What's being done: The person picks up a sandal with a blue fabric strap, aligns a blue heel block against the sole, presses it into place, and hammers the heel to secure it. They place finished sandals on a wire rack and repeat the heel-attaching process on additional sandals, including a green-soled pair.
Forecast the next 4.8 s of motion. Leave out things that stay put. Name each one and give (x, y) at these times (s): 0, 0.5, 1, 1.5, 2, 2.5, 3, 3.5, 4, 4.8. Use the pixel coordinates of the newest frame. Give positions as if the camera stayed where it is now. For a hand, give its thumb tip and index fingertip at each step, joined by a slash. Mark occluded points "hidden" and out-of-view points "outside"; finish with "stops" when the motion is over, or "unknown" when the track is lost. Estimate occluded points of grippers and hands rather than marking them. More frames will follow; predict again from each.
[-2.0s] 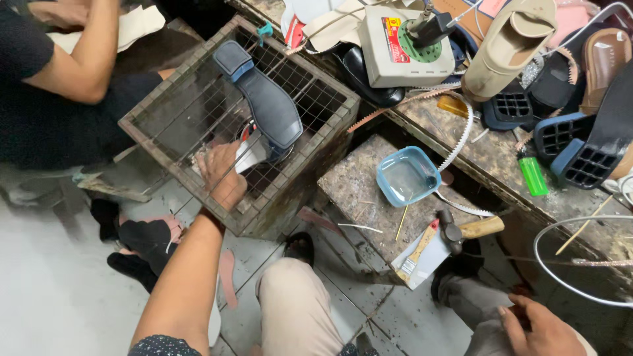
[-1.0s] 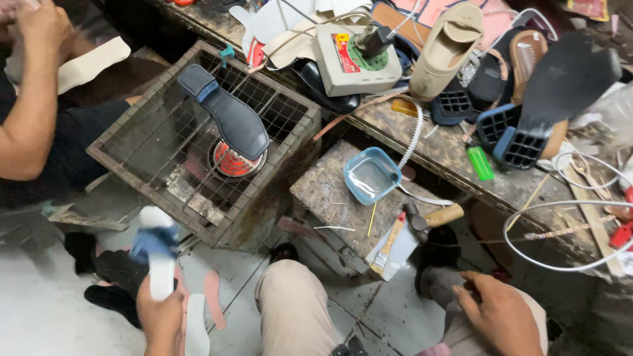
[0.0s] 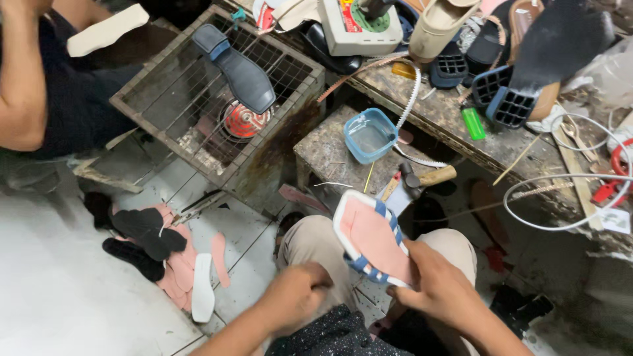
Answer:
white and pink sandal upper with blue straps: (376, 242) (362, 265) (368, 260) (369, 258) (373, 268) (369, 266) (403, 246) (436, 272) stops
black sole with blue block heel: (235, 70) (234, 62) (226, 54) (227, 196) (410, 319) (468, 318) outside (447, 350) outside (428, 355)
left hand: (321, 291)/(332, 282) (272, 89)/(226, 67) (238, 52)/(207, 43) (221, 195)/(223, 161) (326, 250)/(321, 236) (334, 266)/(325, 240) (379, 236)/(379, 211) (414, 255)/(423, 229) (417, 258)/(434, 245) (417, 252)/(429, 247)
right hand: (395, 292)/(398, 243) (403, 301)/(396, 247) (394, 249)/(403, 193) (387, 246)/(391, 203) (452, 329)/(444, 290) (500, 318)/(456, 285) outside/(504, 339) (467, 338)/(459, 321) (459, 349)/(446, 332) (451, 346)/(436, 324)

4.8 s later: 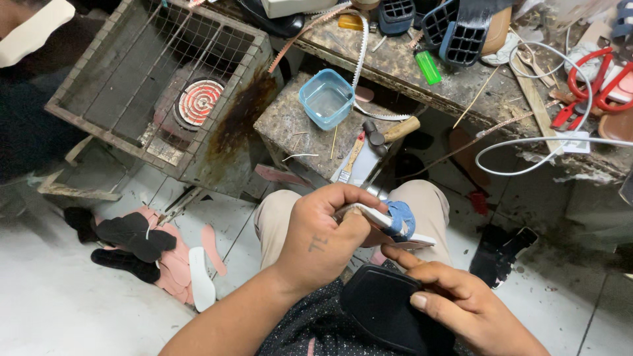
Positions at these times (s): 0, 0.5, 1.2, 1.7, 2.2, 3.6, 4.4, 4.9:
white and pink sandal upper with blue straps: (390, 225) (381, 198) (351, 206) (356, 207) (394, 204) (394, 197) stops
black sole with blue block heel: (396, 311) (406, 277) (567, 313) (453, 296) (414, 262) (410, 248) stops
left hand: (365, 212)/(379, 205) (342, 194)/(365, 157) (305, 186)/(305, 161) (315, 182)/(314, 160) (367, 236)/(387, 189) (365, 239)/(387, 190) stops
right hand: (418, 299)/(403, 281) (433, 272)/(413, 251) (586, 299)/(575, 284) (479, 286)/(468, 269) (440, 258)/(429, 238) (436, 244)/(425, 226) stops

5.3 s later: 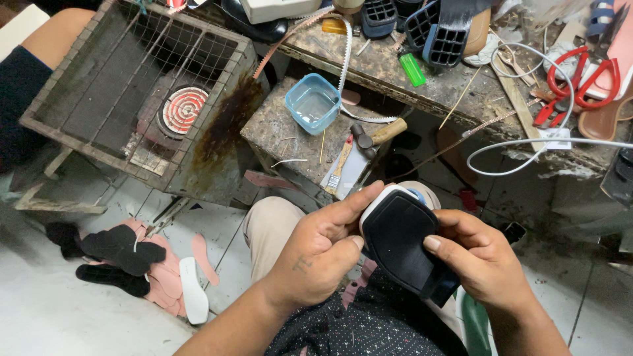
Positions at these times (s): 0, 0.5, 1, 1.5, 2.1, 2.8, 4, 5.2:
white and pink sandal upper with blue straps: (390, 195) (389, 206) (381, 213) (365, 209) (378, 238) (377, 244) (375, 240) (397, 219)
black sole with blue block heel: (405, 245) (399, 258) (388, 263) (386, 266) (429, 298) (411, 260) (398, 256) (379, 257)
left hand: (357, 245)/(379, 188) (373, 237)/(378, 201) (360, 232)/(363, 208) (316, 218)/(315, 199) (372, 219)/(369, 205) (374, 267)/(378, 185) (373, 286)/(382, 197) (354, 308)/(363, 214)
right hand: (434, 243)/(424, 220) (422, 257)/(411, 234) (409, 266)/(403, 238) (453, 324)/(429, 281) (457, 342)/(429, 262) (412, 301)/(418, 213) (396, 295)/(403, 215) (362, 291)/(384, 233)

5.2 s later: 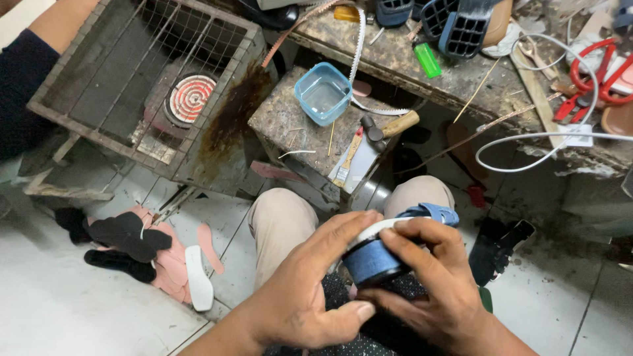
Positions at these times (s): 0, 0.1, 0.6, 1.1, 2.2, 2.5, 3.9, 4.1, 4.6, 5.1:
white and pink sandal upper with blue straps: (405, 222) (396, 221) (395, 220) (393, 220) (385, 214) (385, 160) (296, 158) (288, 160) (366, 157) (340, 222)
black sole with blue block heel: (386, 259) (380, 257) (372, 255) (364, 252) (348, 243) (364, 134) (291, 179) (284, 176) (357, 167) (344, 249)
left hand: (360, 311)/(371, 216) (380, 299)/(363, 211) (374, 287)/(356, 227) (366, 281)/(344, 217) (348, 258)/(335, 210) (270, 222)/(299, 197) (333, 248)/(327, 208) (333, 244)/(327, 207) (315, 245)/(281, 194) (306, 253)/(327, 232)
right hand: (367, 292)/(392, 235) (361, 289)/(385, 233) (365, 283)/(375, 232) (356, 277)/(369, 229) (348, 269)/(353, 218) (341, 282)/(379, 215) (361, 241)/(349, 219) (336, 273)/(354, 206) (401, 260)/(427, 241) (363, 231)/(355, 217)

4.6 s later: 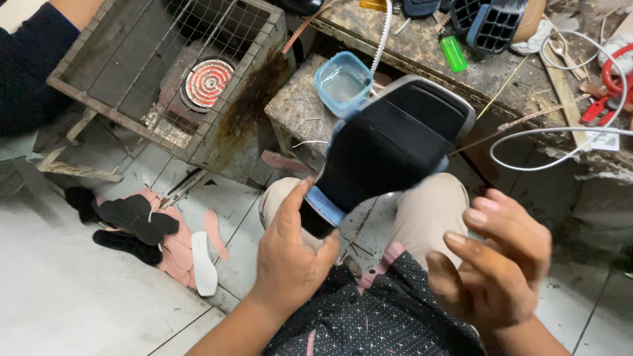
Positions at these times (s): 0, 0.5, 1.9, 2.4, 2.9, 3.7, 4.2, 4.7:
white and pink sandal upper with blue straps: (391, 148) (360, 213) (349, 241) (346, 239) (355, 244) (347, 148) (308, 161) (305, 181)
black sole with blue block heel: (381, 158) (363, 241) (347, 263) (344, 258) (346, 261) (317, 152) (300, 179) (292, 193)
left hand: (333, 235)/(303, 181) (325, 242)/(349, 222) (339, 286)/(348, 230) (333, 276)/(340, 233) (332, 272)/(336, 235) (309, 249)/(342, 233) (326, 247)/(335, 223) (333, 255)/(301, 220)
right hand: (425, 254)/(456, 235) (382, 224)/(374, 209) (347, 287)/(369, 256) (349, 283)/(366, 252) (364, 268)/(378, 257) (344, 271)/(344, 211) (337, 273)/(349, 210) (351, 236)/(330, 222)

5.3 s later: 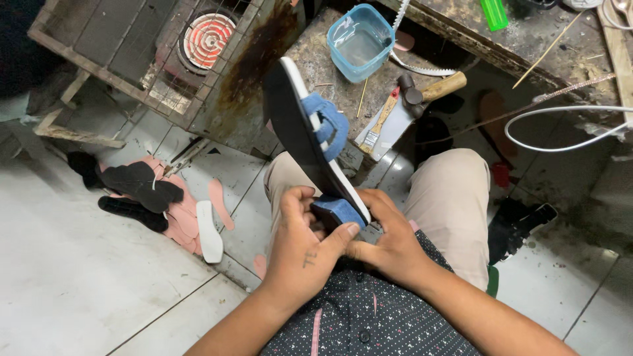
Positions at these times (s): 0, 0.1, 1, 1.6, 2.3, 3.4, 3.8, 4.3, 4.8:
white and pink sandal upper with blue straps: (326, 143) (339, 138) (375, 199) (378, 200) (378, 212) (376, 219) (408, 156) (402, 162) (412, 172)
black sole with blue block heel: (307, 148) (313, 144) (367, 218) (369, 221) (362, 229) (366, 239) (393, 158) (373, 168) (380, 174)
left hand: (353, 227)/(314, 190) (359, 231)/(309, 186) (331, 255)/(328, 192) (334, 258)/(330, 197) (350, 253)/(346, 203) (373, 260)/(363, 215) (333, 206)/(336, 187) (342, 226)/(362, 212) (346, 241)/(372, 222)
right hand: (347, 248)/(349, 195) (354, 242)/(352, 193) (388, 221)/(402, 188) (397, 217)/(407, 207) (390, 238)/(398, 208) (378, 234)/(388, 214) (404, 234)/(419, 201) (399, 216)/(383, 203) (393, 232)/(384, 221)

